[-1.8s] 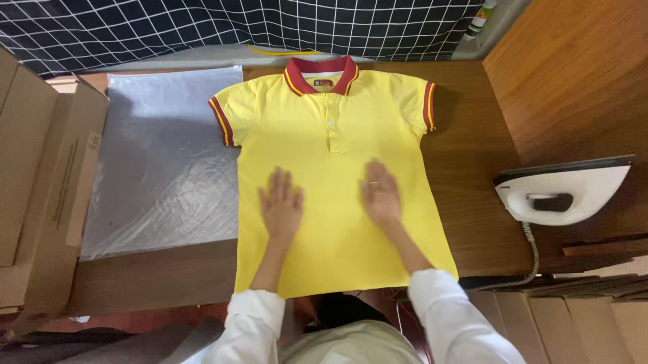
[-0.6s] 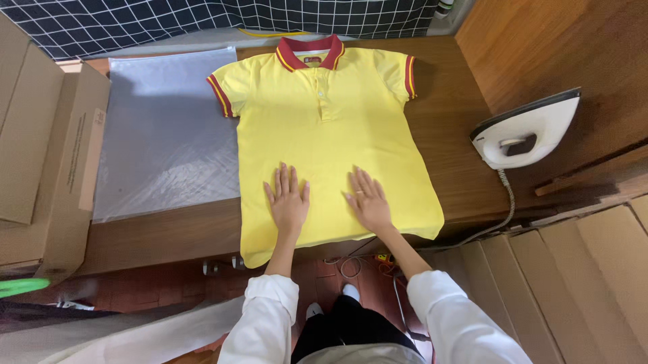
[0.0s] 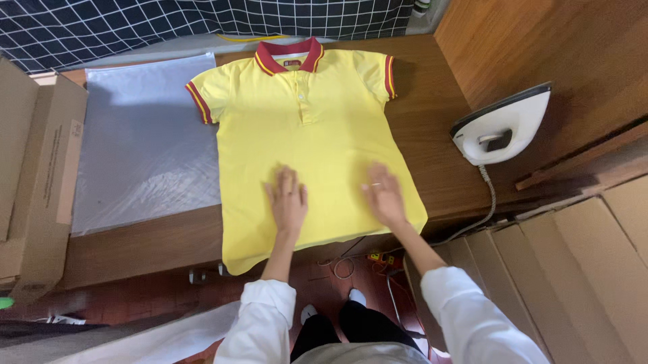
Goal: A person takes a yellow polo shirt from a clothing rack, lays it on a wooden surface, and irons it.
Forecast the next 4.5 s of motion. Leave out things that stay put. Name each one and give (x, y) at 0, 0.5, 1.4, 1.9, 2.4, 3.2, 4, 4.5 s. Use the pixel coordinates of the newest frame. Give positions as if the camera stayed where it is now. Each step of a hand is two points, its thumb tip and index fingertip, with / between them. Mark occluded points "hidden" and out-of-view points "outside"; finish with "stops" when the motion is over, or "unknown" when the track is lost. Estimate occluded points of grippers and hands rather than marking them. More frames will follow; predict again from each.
white clothes iron: (499, 129) (499, 129) (499, 129) (499, 129) (499, 129) (486, 134) (332, 230) (318, 224)
left hand: (304, 186)/(296, 171) (303, 168)/(294, 154) (281, 189)/(270, 174) (280, 203)/(270, 188) (307, 191)/(297, 178) (351, 187)/(342, 175) (277, 203)/(273, 192) (286, 199)/(272, 185)
right hand: (363, 187)/(368, 168) (329, 165)/(330, 144) (366, 171)/(372, 152) (347, 199)/(348, 177) (446, 177)/(455, 171) (491, 127)/(494, 132) (311, 216)/(319, 216) (303, 208)/(307, 207)

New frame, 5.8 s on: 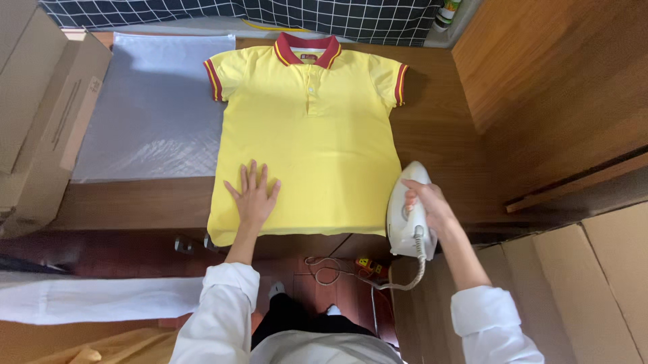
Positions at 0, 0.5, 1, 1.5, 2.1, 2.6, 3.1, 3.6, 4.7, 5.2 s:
white clothes iron: (411, 210) (310, 179) (352, 160) (381, 168) (334, 140) (342, 125) (386, 142) (348, 121) (337, 80) (345, 74)
left hand: (278, 182)/(266, 168) (286, 150)/(285, 137) (292, 135)/(291, 124) (292, 138)/(290, 125) (310, 126)/(313, 112) (313, 116)/(315, 103) (311, 118)/(313, 106) (315, 108)/(317, 98) (315, 89)/(314, 82) (322, 74)/(323, 67)
right hand: (400, 185)/(410, 190) (296, 162)/(301, 167) (348, 138)/(353, 143) (381, 146)/(389, 150) (327, 119)/(334, 124) (334, 104)/(342, 109) (382, 119)/(390, 124) (339, 98)/(347, 106) (328, 61)/(334, 65) (338, 54)/(345, 60)

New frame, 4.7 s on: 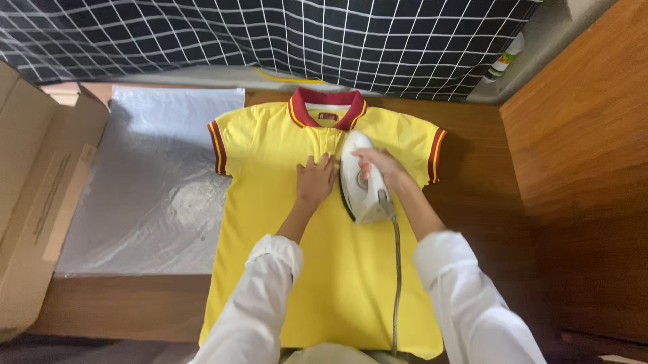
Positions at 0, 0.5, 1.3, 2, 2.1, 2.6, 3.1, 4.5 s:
white clothes iron: (361, 177) (373, 168) (372, 137) (372, 145) (363, 152) (370, 158) (383, 169) (339, 222)
left hand: (335, 170)/(334, 158) (345, 147)/(346, 137) (346, 128)/(351, 112) (349, 135)/(353, 118) (342, 141)/(343, 124) (334, 145)/(337, 131) (334, 148)/(336, 133) (320, 190)/(324, 175)
right hand: (352, 156)/(359, 158) (365, 146)/(374, 150) (367, 112)/(372, 118) (363, 115)/(373, 127) (350, 126)/(364, 134) (361, 134)/(372, 140) (382, 136)/(393, 148) (332, 187)/(339, 200)

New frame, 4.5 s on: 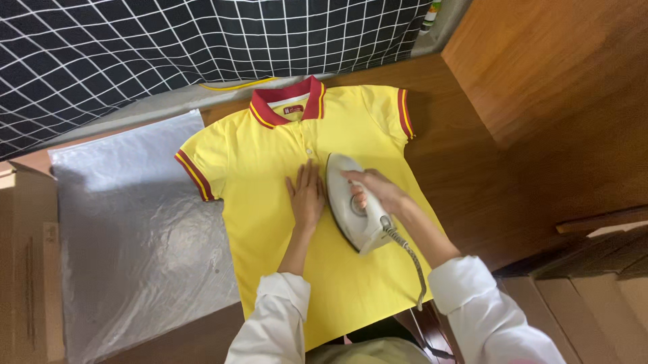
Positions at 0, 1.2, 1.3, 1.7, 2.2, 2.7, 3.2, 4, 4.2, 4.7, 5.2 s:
white clothes iron: (356, 202) (389, 271) (404, 263) (457, 245) (403, 309) (455, 308) (514, 321) (416, 344) (399, 361) outside outside
left hand: (319, 181)/(317, 166) (333, 239)/(326, 223) (332, 239)/(326, 223) (328, 238)/(325, 223) (337, 272)/(331, 256) (341, 282)/(332, 264) (340, 282)/(330, 264) (431, 340)/(418, 330) (434, 346)/(411, 334) (312, 352)/(307, 352) outside
right hand: (339, 172)/(348, 182) (371, 247)/(377, 250) (386, 238)/(393, 241) (448, 214)/(453, 220) (388, 287)/(390, 281) (443, 282)/(445, 283) (499, 287)/(504, 291) (423, 315)/(404, 304) (410, 294)/(405, 284) (395, 297)/(393, 272) (392, 288)/(391, 264)

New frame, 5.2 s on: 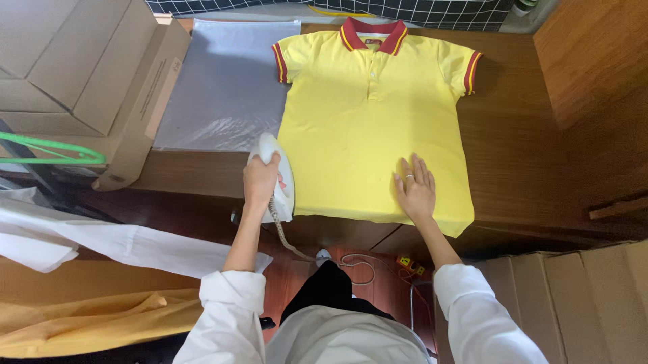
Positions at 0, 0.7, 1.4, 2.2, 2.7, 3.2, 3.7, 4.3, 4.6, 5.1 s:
white clothes iron: (271, 179) (369, 143) (290, 130) (341, 82) (316, 76) (293, 89) (341, 66) (309, 52) (312, 62) (331, 39)
left hand: (278, 153)/(271, 165) (390, 121)/(380, 136) (301, 108)/(295, 123) (352, 59)/(348, 77) (324, 53)/(318, 71) (304, 68)/(297, 83) (351, 44)/(347, 62) (319, 28)/(316, 47) (323, 39)/(317, 55) (338, 19)/(334, 36)
right hand: (395, 178)/(403, 162) (399, 144)/(399, 128) (392, 142)/(395, 127) (370, 95)/(368, 81) (363, 95)/(364, 82) (365, 99)/(366, 85) (364, 74)/(361, 60) (362, 79)/(361, 68) (353, 75)/(352, 59) (350, 54)/(348, 41)

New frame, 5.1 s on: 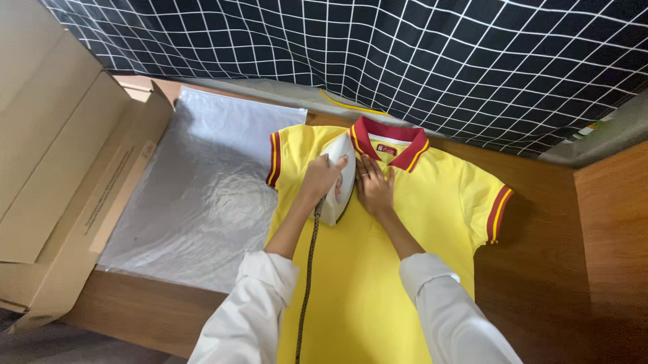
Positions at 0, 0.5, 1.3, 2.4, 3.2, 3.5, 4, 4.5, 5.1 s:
white clothes iron: (335, 178) (333, 172) (287, 179) (307, 182) (275, 174) (264, 180) (274, 176) (265, 179) (289, 185)
left hand: (347, 160)/(340, 171) (342, 154)/(334, 166) (308, 153)/(299, 167) (322, 160)/(314, 171) (287, 150)/(273, 157) (273, 155)/(259, 161) (291, 153)/(276, 161) (281, 157)/(267, 165) (303, 162)/(291, 168)
right hand: (358, 178)/(357, 159) (358, 175)/(359, 158) (358, 174)/(359, 158) (362, 174)/(362, 158) (331, 181)/(332, 163) stops

